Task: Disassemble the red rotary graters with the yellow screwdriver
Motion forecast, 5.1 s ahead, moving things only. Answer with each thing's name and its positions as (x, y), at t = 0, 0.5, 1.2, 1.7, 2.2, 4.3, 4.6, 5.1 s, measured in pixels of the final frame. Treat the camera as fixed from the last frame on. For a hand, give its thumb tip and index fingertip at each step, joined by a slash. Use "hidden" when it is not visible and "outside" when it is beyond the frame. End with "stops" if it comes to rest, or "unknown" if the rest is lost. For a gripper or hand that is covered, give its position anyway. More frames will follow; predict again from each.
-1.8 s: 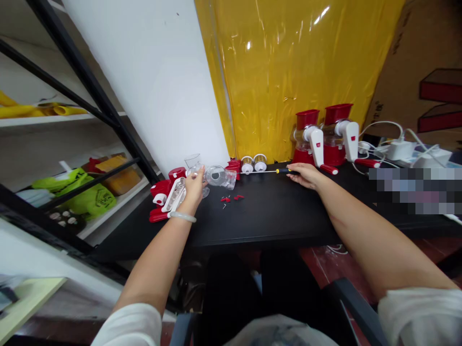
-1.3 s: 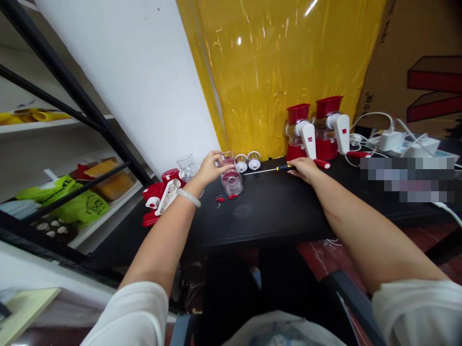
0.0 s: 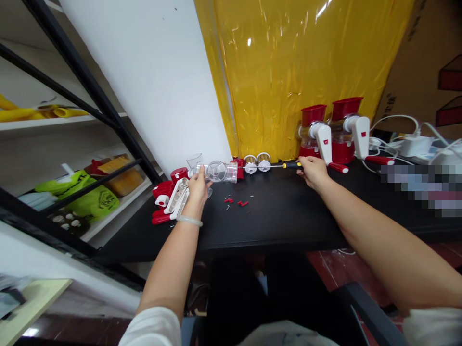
yellow and black screwdriver: (284, 165) (281, 164) (276, 161) (275, 166) (281, 168) (283, 178) (271, 169) (271, 169)
clear plastic grater housing: (219, 172) (221, 172) (218, 172) (216, 172) (222, 175) (224, 167) (203, 164) (211, 162)
left hand: (203, 163)/(204, 172) (205, 164)/(207, 171) (201, 165)/(204, 172) (200, 165)/(200, 176) (207, 167)/(206, 177) (217, 156)/(206, 161) (200, 154)/(186, 157) (212, 157)/(201, 157)
right hand: (296, 157)/(300, 161) (294, 156)/(297, 162) (296, 151)/(294, 156) (296, 151)/(293, 161) (298, 151)/(297, 163) (290, 178)/(291, 175) (271, 175)/(269, 174) (248, 194)/(243, 186)

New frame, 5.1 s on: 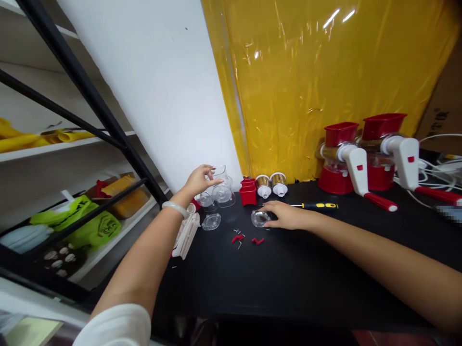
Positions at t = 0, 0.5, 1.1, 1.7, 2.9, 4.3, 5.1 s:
clear round plastic cap: (260, 218) (256, 222) (210, 221) stops
red food pusher: (341, 134) (341, 134) (341, 134) (341, 134) (341, 134) (346, 119) (299, 141)
white crank with red grip: (359, 177) (359, 177) (359, 177) (359, 177) (359, 177) (359, 177) (284, 212)
clear plastic grater housing: (333, 157) (333, 157) (333, 157) (333, 157) (333, 157) (335, 148) (315, 172)
red grater base: (334, 181) (334, 181) (334, 181) (334, 181) (334, 181) (332, 172) (314, 217)
small red clips and screws: (246, 239) (246, 239) (246, 239) (246, 239) (258, 240) (257, 236) (257, 236)
left hand: (223, 181)/(211, 181) (225, 189)/(214, 187) (223, 190)/(215, 185) (198, 195)/(196, 184) (242, 230)/(244, 219) (249, 216)/(252, 205) (305, 223)/(286, 192)
right hand: (265, 226)/(258, 214) (261, 227)/(258, 220) (209, 224)/(211, 217) (254, 212)/(248, 214) (273, 229)/(256, 222) (338, 131)/(341, 115) (285, 154)/(315, 145)

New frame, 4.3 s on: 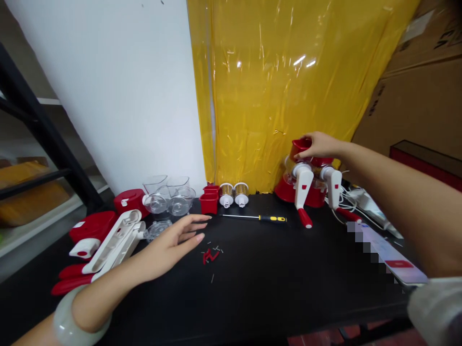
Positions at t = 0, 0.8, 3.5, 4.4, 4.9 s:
red food pusher: (301, 148) (263, 162) (214, 183) (218, 182) (218, 182)
white crank with red grip: (302, 191) (242, 230) (242, 244) (245, 217) (243, 216)
clear plastic grater housing: (291, 170) (271, 192) (269, 199) stops
metal grater drum with white end: hidden (275, 192) (269, 203) (271, 207) (270, 208)
red grater base: (287, 190) (268, 235) (265, 240) stops
left hand: (205, 234)/(211, 220) (259, 245)/(246, 209) (223, 177)/(220, 160) (254, 222)/(246, 202) (251, 220)/(244, 205)
right hand: (294, 156)/(298, 144) (250, 172)/(276, 168) (281, 206)/(276, 188) (282, 209)/(272, 187) (281, 210)/(274, 190)

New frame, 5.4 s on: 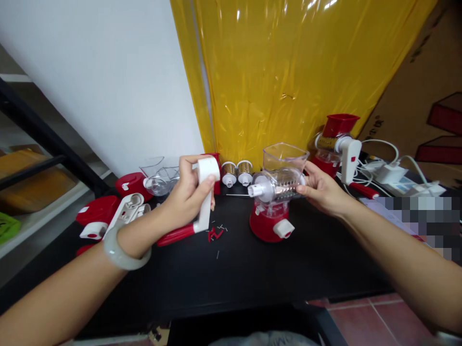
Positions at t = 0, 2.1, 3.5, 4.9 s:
white crank with red grip: (205, 204) (181, 232) stops
clear plastic grater housing: (283, 175) (286, 179) (330, 193) hidden
metal grater drum with white end: (278, 185) (261, 173) stops
red grater base: (270, 224) (275, 232) (275, 221) (116, 172)
left hand: (214, 180)/(206, 168) (273, 247)/(258, 210) (281, 245)/(282, 201) (98, 178)/(118, 157)
right hand: (297, 192)/(289, 166) (279, 131)/(279, 142) (342, 183)/(326, 149) unknown

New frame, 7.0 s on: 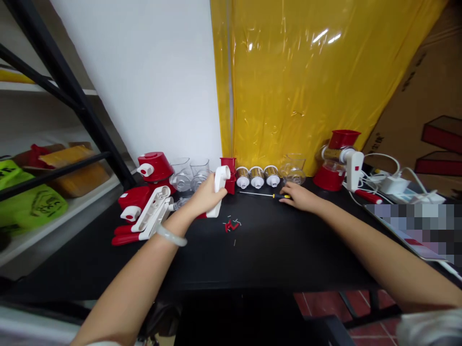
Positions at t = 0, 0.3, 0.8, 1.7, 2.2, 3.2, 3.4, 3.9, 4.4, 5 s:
yellow and black screwdriver: (274, 196) (285, 183) (288, 182) (283, 186) (283, 187) (283, 188) (282, 189) (280, 189) (283, 182) (281, 181)
white crank with red grip: (217, 193) (210, 203) (218, 204) (222, 208) (224, 199) (228, 203) (220, 217) (227, 201) (224, 214) (225, 214)
left hand: (224, 192)/(219, 174) (219, 196)/(214, 179) (223, 191)/(209, 174) (228, 197)/(220, 178) (226, 199)/(223, 179) (228, 204)/(228, 181) (228, 203)/(227, 183) (227, 204)/(228, 182) (229, 202)/(226, 181) (230, 201)/(224, 181)
right hand: (282, 200)/(282, 197) (292, 190)/(291, 186) (301, 186)/(300, 185) (297, 197)/(297, 190) (302, 177)/(298, 190) (296, 182)/(308, 200) (299, 192)/(307, 197) (295, 180)/(300, 199) (312, 174)/(307, 178) (314, 177)/(308, 183)

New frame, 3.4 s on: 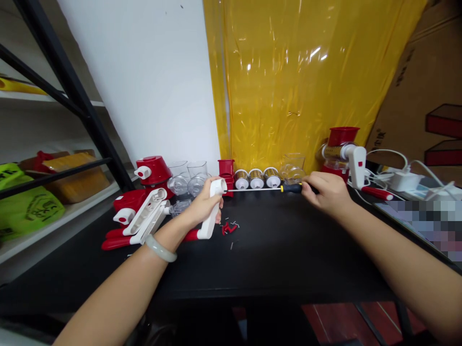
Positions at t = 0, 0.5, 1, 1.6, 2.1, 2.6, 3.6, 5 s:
yellow and black screwdriver: (282, 188) (281, 189) (283, 180) (282, 179) (283, 178) (280, 179) (281, 180) (282, 184)
white crank with red grip: (212, 211) (218, 193) (215, 207) (214, 207) (215, 208) (214, 209) (214, 212) (217, 215)
right hand: (297, 184)/(306, 190) (293, 174)/(300, 195) (310, 164)/(305, 171) (311, 167)/(306, 176) (308, 176)/(307, 169) (306, 176)/(301, 164) (303, 175)/(302, 166) (305, 168)/(298, 176)

